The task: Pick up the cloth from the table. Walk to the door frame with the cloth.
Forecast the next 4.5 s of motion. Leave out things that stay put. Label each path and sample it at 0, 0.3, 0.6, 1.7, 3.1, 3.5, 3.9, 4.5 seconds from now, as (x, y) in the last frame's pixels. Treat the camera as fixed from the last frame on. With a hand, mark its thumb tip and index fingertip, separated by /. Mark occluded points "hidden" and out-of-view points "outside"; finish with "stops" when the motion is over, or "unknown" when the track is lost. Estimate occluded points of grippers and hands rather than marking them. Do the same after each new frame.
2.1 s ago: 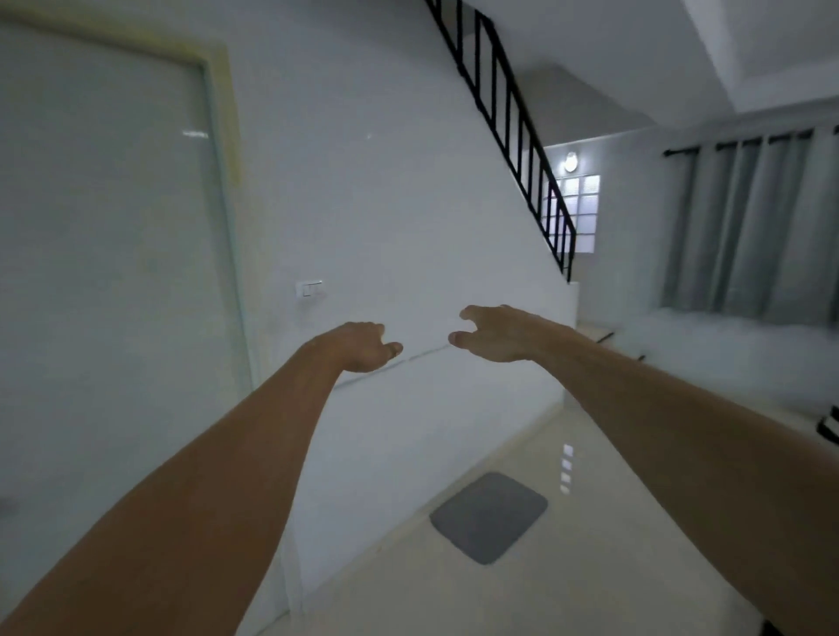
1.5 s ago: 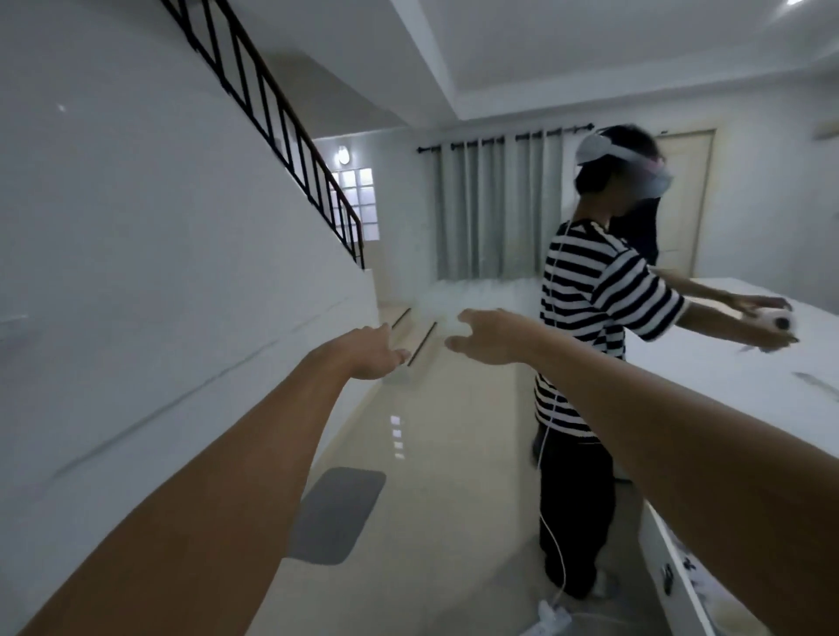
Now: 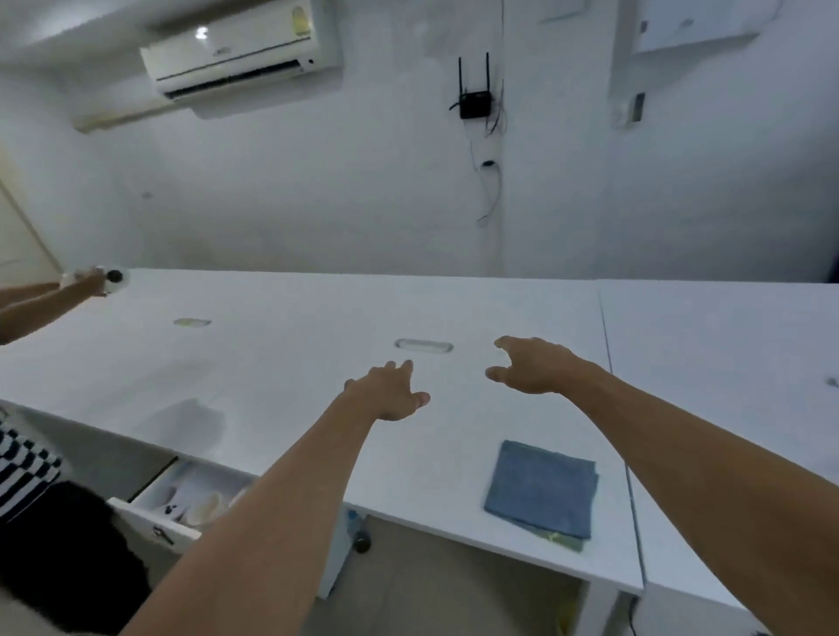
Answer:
folded blue and green cloth: (541, 490) (541, 490) (541, 490) (543, 487) (83, 469) hidden hidden hidden
left hand: (427, 392)/(408, 358) (491, 414)/(483, 391) (516, 438)/(503, 439) (528, 483)/(529, 477) (22, 495)/outside unknown
right hand: (489, 367)/(499, 340) (546, 414)/(556, 389) (564, 462)/(565, 449) (566, 497)/(568, 489) (126, 397)/(143, 412) outside unknown

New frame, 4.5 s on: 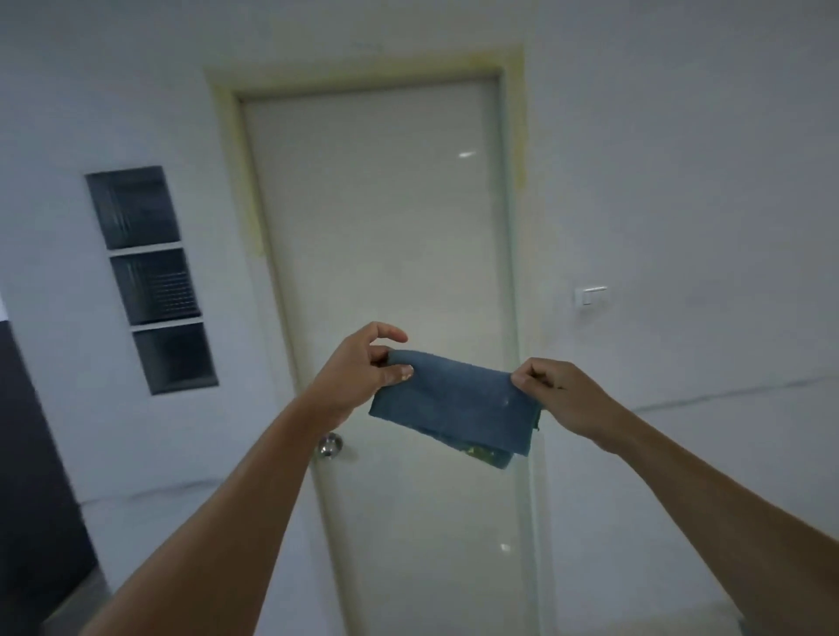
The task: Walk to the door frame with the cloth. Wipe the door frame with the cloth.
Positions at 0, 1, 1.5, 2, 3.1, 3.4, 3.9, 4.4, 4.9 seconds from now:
folded blue and green cloth: (456, 405) (298, 353) (298, 320) (248, 260) (252, 238) (257, 241) (252, 222) (253, 223) (247, 189)
left hand: (410, 371)/(408, 344) (298, 337)/(301, 335) (293, 296)/(290, 292) (248, 259)/(253, 253) (268, 242)/(251, 215) (268, 245)/(253, 221) (264, 228)/(247, 204) (264, 230)/(247, 202) (256, 196)/(240, 168)
right hand: (517, 377)/(518, 397) (293, 304)/(295, 303) (298, 274)/(299, 276) (291, 257)/(291, 240) (286, 245)/(282, 224) (287, 245)/(283, 223) (286, 245)/(286, 223) (288, 243)/(291, 218) (286, 235)/(289, 210)

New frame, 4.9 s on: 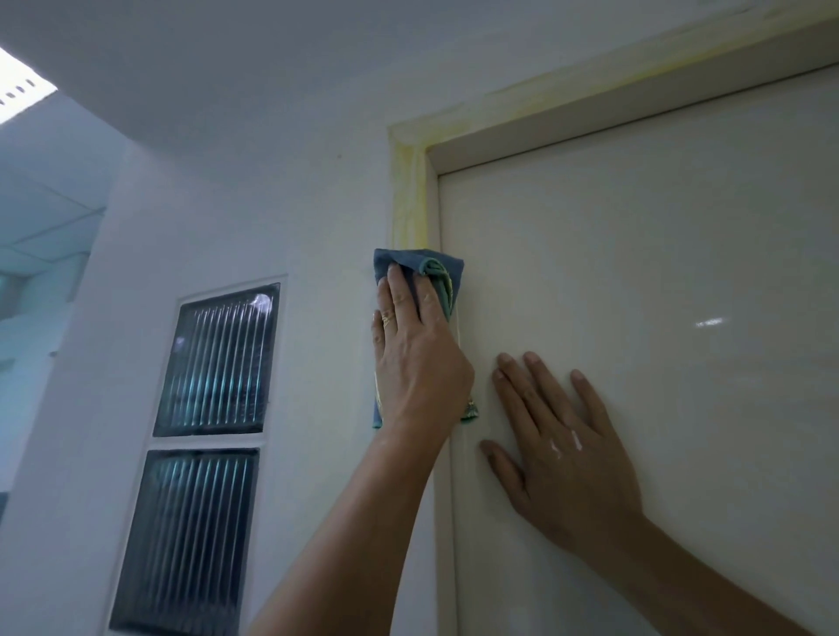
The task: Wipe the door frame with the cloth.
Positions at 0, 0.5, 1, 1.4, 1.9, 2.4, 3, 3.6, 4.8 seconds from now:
folded blue and green cloth: (419, 321) (417, 409) (416, 280) (416, 390) (415, 315) (414, 265) (414, 224) (413, 189) (421, 339)
left hand: (435, 333)/(409, 265) (446, 420)/(411, 358) (435, 293)/(405, 222) (449, 417)/(414, 352) (435, 322)/(401, 256) (434, 267)/(401, 206) (437, 233)/(403, 170) (443, 204)/(406, 136) (432, 340)/(432, 370)
right hand: (496, 436)/(509, 371) (490, 408)/(502, 348) (490, 404)/(501, 341) (497, 383)/(514, 323) (495, 373)/(510, 311) (495, 352)/(512, 292) (492, 333)/(508, 270) (491, 326)/(508, 264) (489, 300)/(511, 249)

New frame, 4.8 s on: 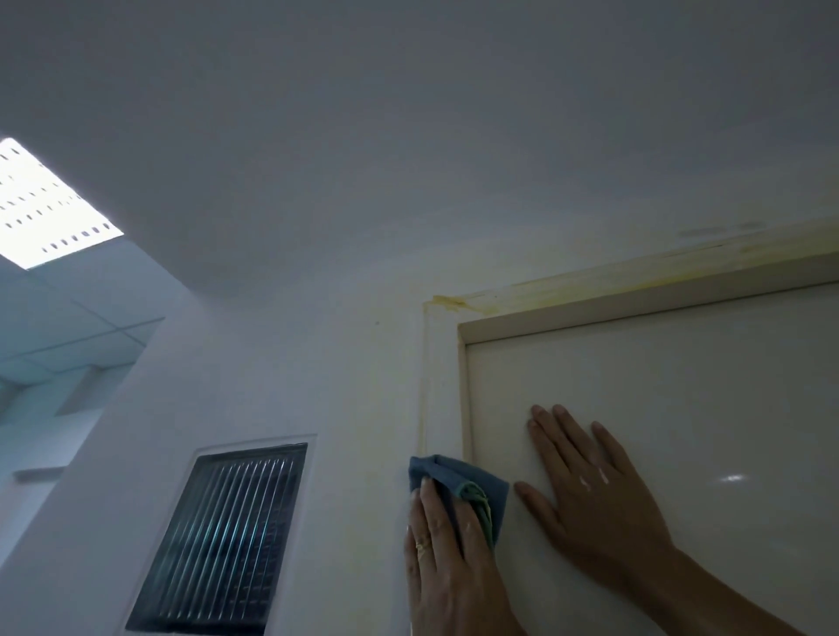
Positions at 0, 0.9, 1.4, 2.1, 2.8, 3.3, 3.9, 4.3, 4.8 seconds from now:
folded blue and green cloth: (456, 525) (446, 329) (472, 315) (482, 315) (481, 304) (557, 283) (469, 302) (581, 282) (522, 287)
left hand: (471, 532)/(466, 563) (460, 318)/(431, 290) (480, 301)/(470, 272) (533, 299)/(503, 272) (516, 319)/(519, 273) (588, 292)/(599, 262) (497, 310)/(506, 282) (618, 290)/(627, 261) (546, 296)/(560, 267)
right hand: (526, 482)/(543, 425) (539, 475)/(540, 416) (542, 456)/(531, 393) (582, 435)/(566, 380) (583, 433)/(568, 380) (582, 425)/(572, 374) (593, 413)/(583, 364) (629, 417)/(615, 365) (640, 413)/(624, 361)

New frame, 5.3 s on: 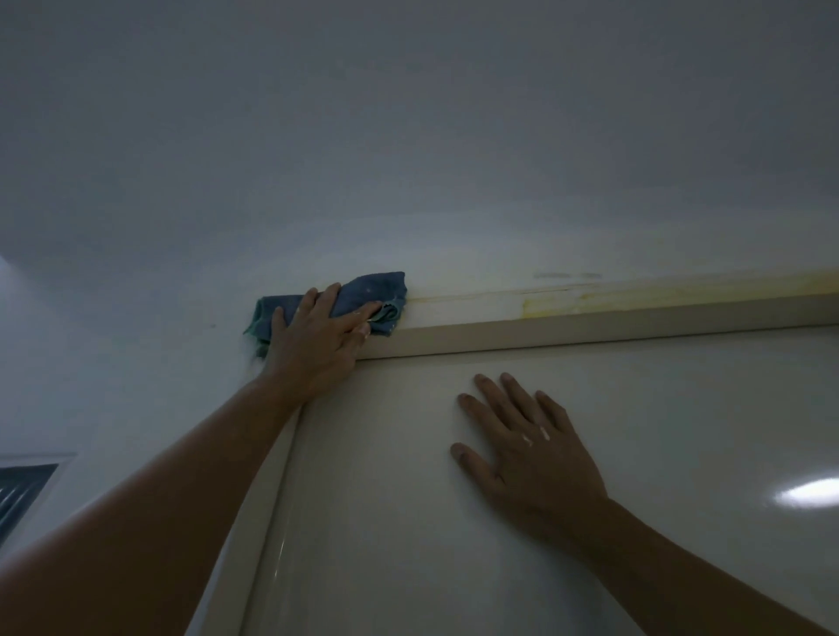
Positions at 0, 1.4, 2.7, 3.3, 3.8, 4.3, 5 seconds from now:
folded blue and green cloth: (329, 312) (565, 299) (449, 303) (373, 306) (418, 312) (622, 294) (428, 308)
left hand: (360, 320)/(371, 292) (608, 310)/(607, 284) (479, 309)/(481, 287) (394, 313)/(401, 294) (447, 321)/(448, 296) (669, 307)/(662, 281) (454, 315)/(450, 292)
right hand: (461, 443)/(464, 388) (677, 446)/(647, 388) (669, 449)/(636, 390) (562, 442)/(544, 386) (617, 462)/(589, 401) (727, 468)/(682, 404) (733, 466)/(685, 400)

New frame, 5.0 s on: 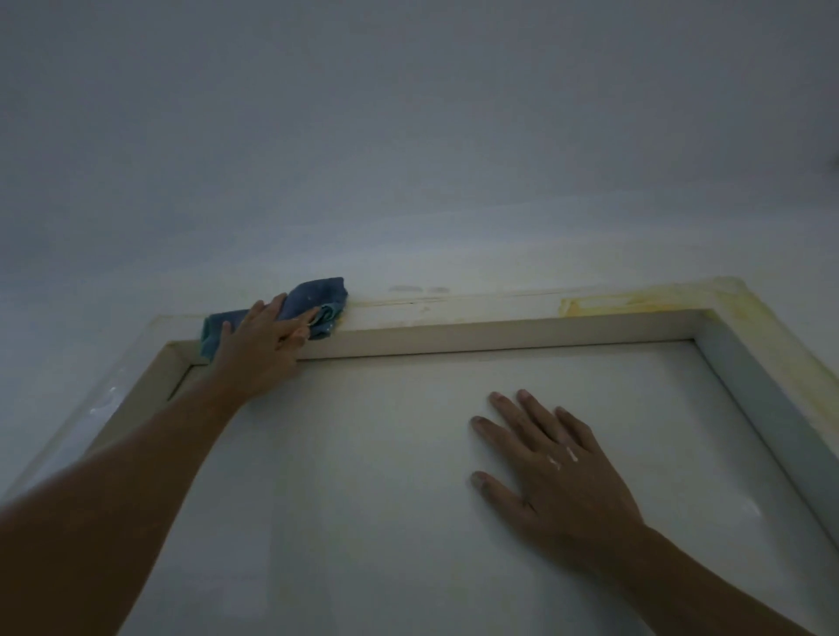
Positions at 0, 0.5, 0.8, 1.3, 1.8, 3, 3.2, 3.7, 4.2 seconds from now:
folded blue and green cloth: (277, 319) (392, 312) (466, 307) (562, 300) (595, 295) (707, 293) (696, 300) (723, 280) (729, 290)
left hand: (299, 325)/(307, 303) (427, 321)/(436, 297) (505, 318)/(512, 291) (607, 312)/(611, 284) (639, 305)/(640, 280) (753, 302)/(740, 304) (734, 332)/(732, 299) (789, 303)/(760, 278) (772, 330)/(743, 258)
right hand: (483, 474)/(477, 411) (507, 481)/(502, 416) (552, 484)/(540, 417) (696, 433)/(658, 373) outside outside outside outside outside

